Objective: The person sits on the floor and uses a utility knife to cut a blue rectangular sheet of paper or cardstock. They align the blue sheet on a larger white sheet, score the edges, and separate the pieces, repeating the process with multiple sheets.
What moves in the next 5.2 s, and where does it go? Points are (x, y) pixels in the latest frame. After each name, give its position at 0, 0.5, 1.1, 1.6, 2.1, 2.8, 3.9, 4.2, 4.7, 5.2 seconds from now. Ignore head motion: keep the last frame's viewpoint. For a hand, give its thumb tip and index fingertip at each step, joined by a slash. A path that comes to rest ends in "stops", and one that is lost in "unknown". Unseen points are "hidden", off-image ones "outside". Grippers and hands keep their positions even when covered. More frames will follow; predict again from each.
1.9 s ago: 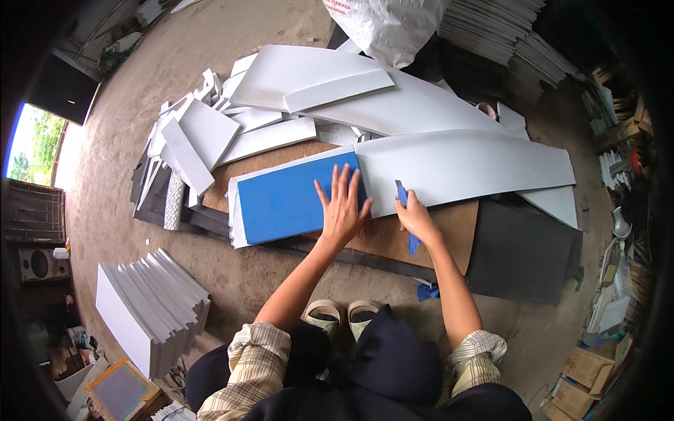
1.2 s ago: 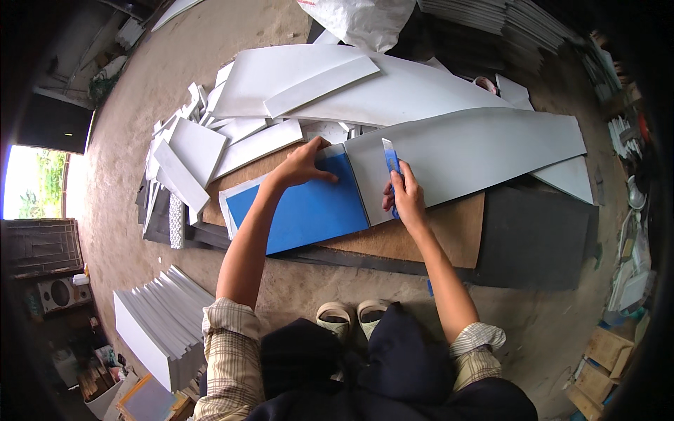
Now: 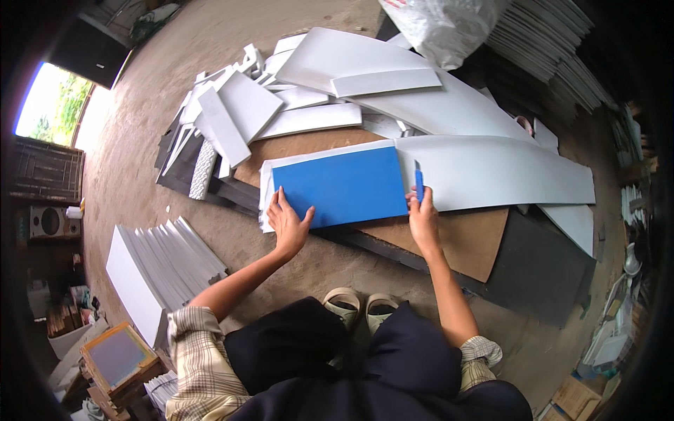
blue rectangular board: (339, 187) (293, 151) (292, 149) (292, 149) (292, 149) (292, 149) (288, 127) (288, 139) (289, 150) (298, 158)
blue utility knife: (419, 187) (393, 132) (427, 172) (411, 165) (400, 164) (403, 178) (424, 172) (419, 180) (412, 178) (405, 192)
long white foam sheet: (479, 172) (479, 172) (480, 172) (486, 176) (484, 179) (483, 181) (500, 171) (499, 167) (500, 170) (494, 164)
left hand: (312, 210)/(277, 188) (251, 168)/(249, 165) (382, 157)/(380, 136) (387, 161)/(382, 141) (386, 159)/(380, 148) (387, 160)/(382, 149) (395, 160)/(393, 134) (393, 163)/(394, 140) (394, 174)/(398, 155) (397, 178)/(401, 160)
right hand: (414, 196)/(415, 190) (386, 139)/(383, 134) (427, 183)/(425, 183) (413, 176)/(418, 180) (399, 173)/(407, 180) (402, 187)/(412, 194) (423, 190)/(435, 187) (418, 200)/(430, 198) (415, 197)/(420, 196) (406, 206)/(414, 204)

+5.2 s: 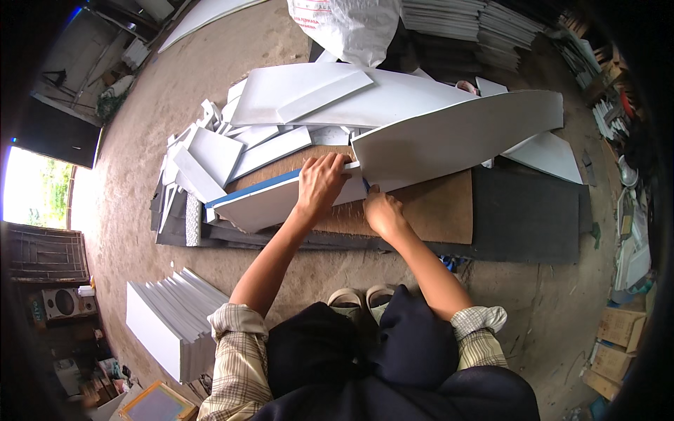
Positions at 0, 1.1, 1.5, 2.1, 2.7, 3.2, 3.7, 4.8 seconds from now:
blue rectangular board: (263, 185) (269, 145) (273, 148) (257, 140) (302, 184) stops
blue utility knife: (366, 186) hidden hidden (407, 182) stops
white rectangular foam piece: (286, 203) (298, 181) stops
left hand: (349, 175)/(346, 159) (234, 191)/(223, 187) (233, 177)/(230, 169) (197, 180)/(205, 170) (261, 230)/(254, 222) (259, 230)/(247, 219) (261, 230)/(250, 219) (262, 223)/(254, 211)
right hand: (370, 198)/(377, 194) (381, 157)/(386, 147) (326, 126)/(329, 113) (352, 95)/(337, 101) (361, 188)/(363, 172) (360, 179)/(360, 163) (361, 181)/(361, 164) (369, 173)/(373, 154)

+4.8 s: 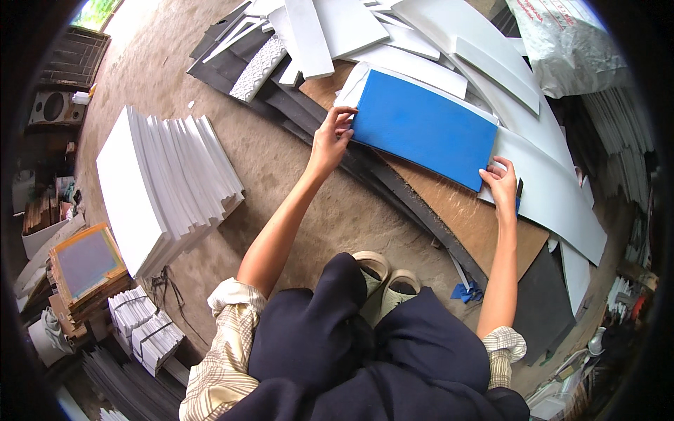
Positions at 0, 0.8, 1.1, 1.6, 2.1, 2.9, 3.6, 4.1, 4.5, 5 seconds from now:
blue rectangular board: (423, 128) (422, 127) (421, 126) (445, 106) (475, 156) (441, 153) (394, 149) (392, 149) (389, 147) (386, 148)
blue utility knife: (519, 196) (519, 196) (519, 196) (519, 196) (519, 196) (519, 196) (519, 196) (519, 196) (515, 212) (502, 179)
white rectangular foam piece: (416, 118) (412, 121) (412, 120) (435, 94) (501, 102) (453, 169) (401, 160) stops
left hand: (351, 130)/(353, 112) (349, 128)/(325, 134) (352, 131)/(331, 138) (386, 94)/(374, 91) (440, 111)/(441, 74) (377, 128)/(377, 98) (381, 130)/(398, 107) (437, 142)/(434, 111) (440, 162)/(450, 126) (436, 180)/(439, 123)
right hand: (481, 172)/(494, 158) (475, 169)/(489, 158) (474, 168)/(488, 158) (479, 167)/(497, 158) (520, 151)/(551, 109) (517, 174)/(523, 166) (442, 179)/(464, 155) (443, 178)/(462, 157) (501, 220)/(522, 217) (504, 177)/(487, 196)

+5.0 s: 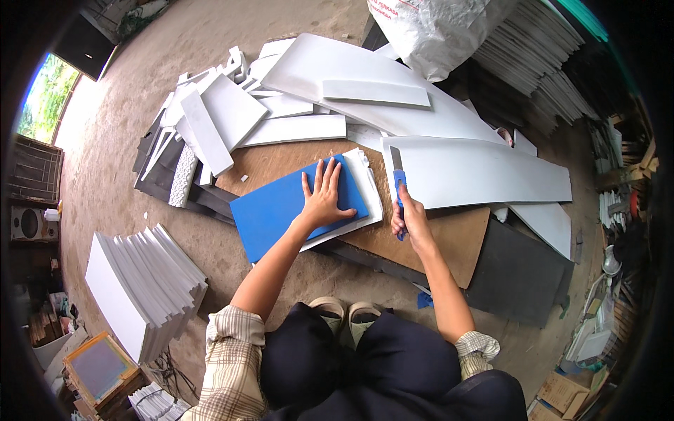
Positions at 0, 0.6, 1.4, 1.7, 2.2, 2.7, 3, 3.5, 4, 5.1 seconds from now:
blue rectangular board: (297, 207) (296, 207) (295, 207) (295, 209) (297, 206) (295, 207) (297, 207) (299, 206) hidden (292, 195)
blue utility knife: (400, 189) (373, 188) (381, 210) (384, 218) (377, 212) (376, 190) (381, 201) (379, 239) (377, 210) (378, 215)
right hand: (403, 186)/(396, 210) (369, 195)/(367, 189) (350, 167)/(354, 165) (362, 192)/(367, 196) (379, 218)/(386, 219) (351, 169)/(354, 177) (361, 187)/(365, 193) (378, 241)/(380, 238) (354, 171)/(360, 174) (375, 226)/(387, 218)

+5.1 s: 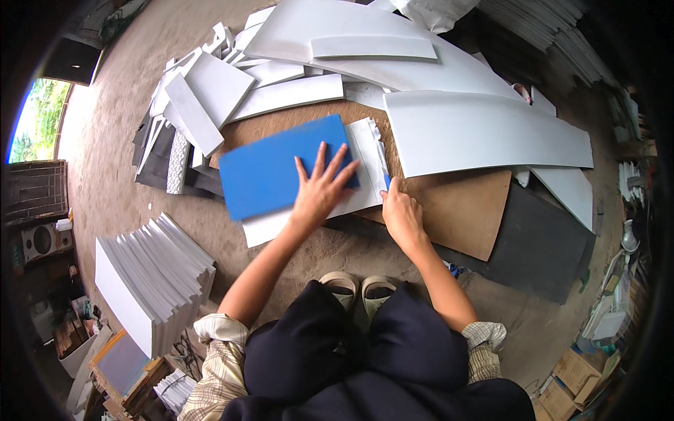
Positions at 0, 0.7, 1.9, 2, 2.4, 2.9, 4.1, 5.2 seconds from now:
blue rectangular board: (286, 167) (259, 136) stops
blue utility knife: (386, 181) (387, 187) (418, 197) (415, 195) (394, 168) (386, 166) (390, 184) (374, 162)
white rectangular foam piece: (311, 195) (309, 183) (282, 208) (280, 214) (279, 207) (280, 209) (277, 203) (281, 210)
left hand: (352, 189)/(358, 160) (342, 159)/(322, 129) (360, 150)/(353, 133) (361, 151)/(354, 136) (355, 148)/(356, 130) (356, 147)/(354, 132) (346, 145)/(338, 133) (348, 154)/(342, 140)
right hand: (384, 194)/(397, 183) (384, 199)/(397, 188) (426, 201)/(424, 172) (420, 198)/(412, 184) (393, 189)/(407, 177) (391, 184)/(399, 191) (398, 197)/(402, 207) (379, 178)/(389, 186)

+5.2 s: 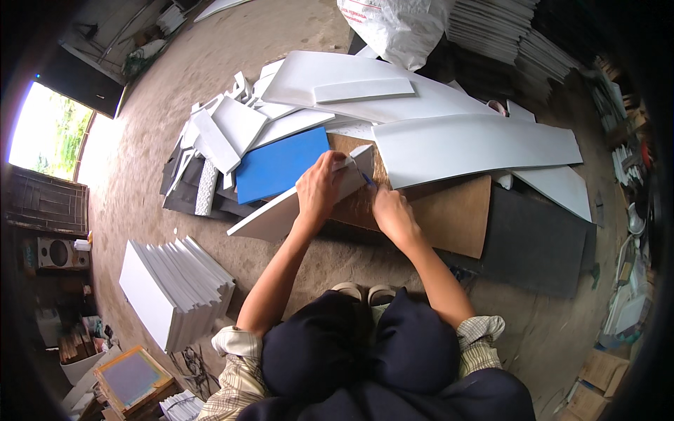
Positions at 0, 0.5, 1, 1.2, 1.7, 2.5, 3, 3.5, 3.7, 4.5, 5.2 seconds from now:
blue rectangular board: (281, 164) (281, 164) (281, 164) (281, 164) (281, 164) (234, 165) (253, 174) (322, 179) (330, 172) (323, 180) (323, 184)
blue utility knife: (368, 179) (369, 194) (377, 203) (383, 212) (383, 164) (381, 164) (335, 169) (360, 165) (364, 151) (354, 149) (349, 157)
white rectangular foam piece: (295, 201) (297, 201) (297, 198) (294, 196) (302, 189) (313, 190) (276, 229) stops
left hand: (344, 170)/(339, 160) (355, 173)/(346, 166) (351, 161)/(345, 156) (342, 157)/(334, 141) (271, 142)/(269, 136) (198, 180)/(202, 186) (240, 220)/(245, 217) (272, 238)/(270, 237) (276, 220)/(274, 209) (293, 223)/(288, 209) (292, 227)/(285, 211)
right hand: (372, 190)/(382, 199) (370, 195)/(377, 206) (375, 210)/(384, 215) (383, 217)/(391, 224) (360, 186)/(370, 172) (362, 182)/(372, 177) (319, 173)/(327, 172) (341, 174)/(352, 169) (346, 170)/(358, 161) (343, 171)/(349, 161) (342, 180)/(348, 170)

